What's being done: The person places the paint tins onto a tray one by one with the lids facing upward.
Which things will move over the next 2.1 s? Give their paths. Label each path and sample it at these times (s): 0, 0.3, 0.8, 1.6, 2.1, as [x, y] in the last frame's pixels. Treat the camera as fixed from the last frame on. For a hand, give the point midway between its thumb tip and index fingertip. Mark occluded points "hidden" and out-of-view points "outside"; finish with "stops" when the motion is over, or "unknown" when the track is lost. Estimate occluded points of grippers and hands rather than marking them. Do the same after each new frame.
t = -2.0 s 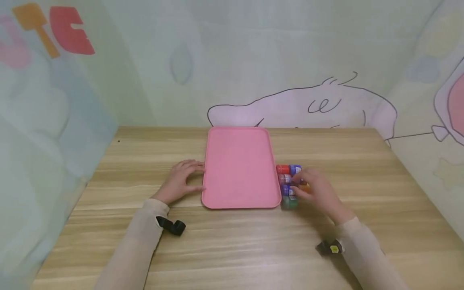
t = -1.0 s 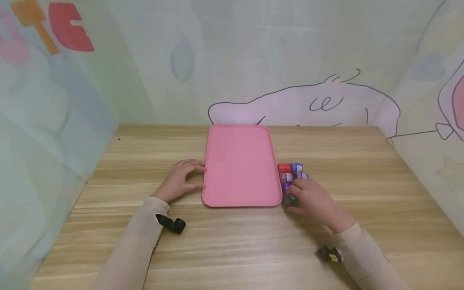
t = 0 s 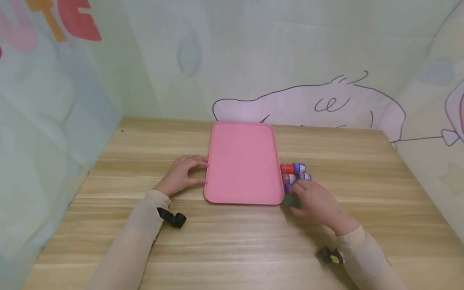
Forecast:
green paint tin: [291, 201] [290, 200] [286, 197] [270, 191] [262, 191]
right hand: [281, 200] [281, 200] [276, 198] [261, 192] [253, 190]

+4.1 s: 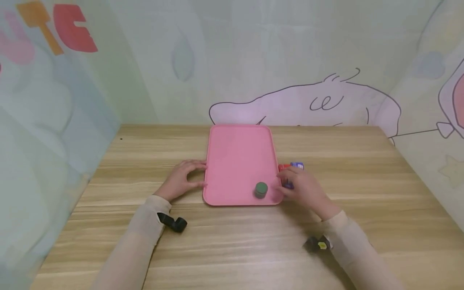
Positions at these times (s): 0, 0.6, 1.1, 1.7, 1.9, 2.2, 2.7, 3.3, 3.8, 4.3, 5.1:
dark blue paint tin: [289, 185] [289, 185] [290, 189] [289, 190] [289, 190] [289, 189] [287, 188] [282, 184] [273, 180] [265, 176] [260, 177]
right hand: [267, 182] [275, 189] [278, 191] [277, 191] [276, 190] [278, 190] [277, 190] [274, 185] [265, 180] [257, 177] [252, 176]

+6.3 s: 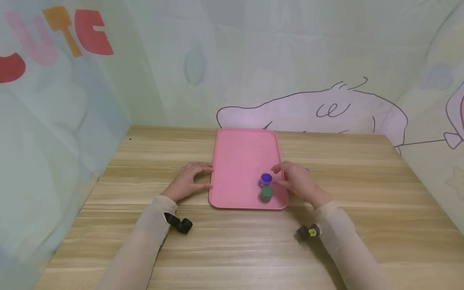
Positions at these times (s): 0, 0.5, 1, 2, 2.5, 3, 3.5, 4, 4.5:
brown paint tin: hidden [293, 187] [293, 187] [292, 184] [290, 184] [291, 183] [290, 182] [285, 178] [282, 172]
right hand: [262, 176] [270, 175] [277, 181] [278, 187] [278, 185] [280, 186] [279, 186] [274, 182] [271, 174]

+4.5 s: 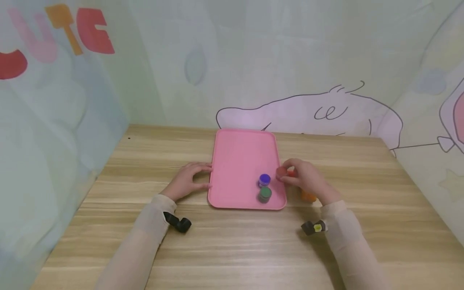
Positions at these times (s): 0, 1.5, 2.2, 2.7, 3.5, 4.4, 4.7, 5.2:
brown paint tin: [281, 173] [265, 170] stops
red paint tin: [291, 175] [291, 175] [291, 175] [291, 175] [291, 175] [291, 175] [291, 175] [289, 185]
right hand: [270, 175] [255, 169] [255, 169] [256, 169] [264, 167] [274, 178] [276, 183] [277, 187]

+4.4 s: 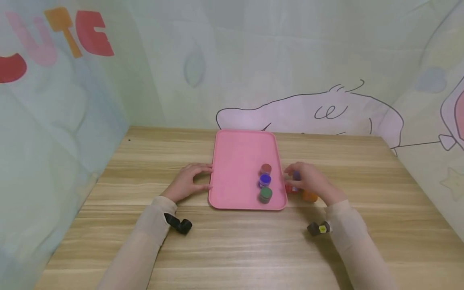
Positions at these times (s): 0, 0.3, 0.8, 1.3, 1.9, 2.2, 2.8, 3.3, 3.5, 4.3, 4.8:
red paint tin: [290, 188] [290, 188] [290, 186] [290, 186] [290, 183] [289, 181] [286, 174] [282, 169] [281, 167] [276, 161] [271, 159]
right hand: [275, 178] [276, 183] [277, 188] [278, 188] [280, 186] [279, 183] [276, 176] [272, 171] [271, 169] [266, 162] [262, 160]

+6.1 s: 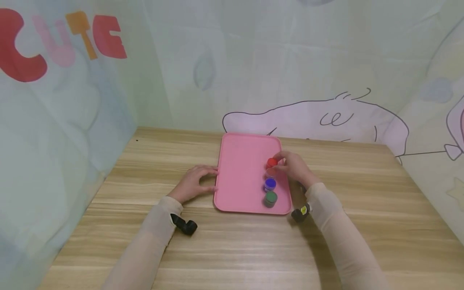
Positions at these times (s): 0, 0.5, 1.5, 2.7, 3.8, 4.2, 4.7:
right hand: [263, 164] [264, 163] [271, 163] [293, 175] stops

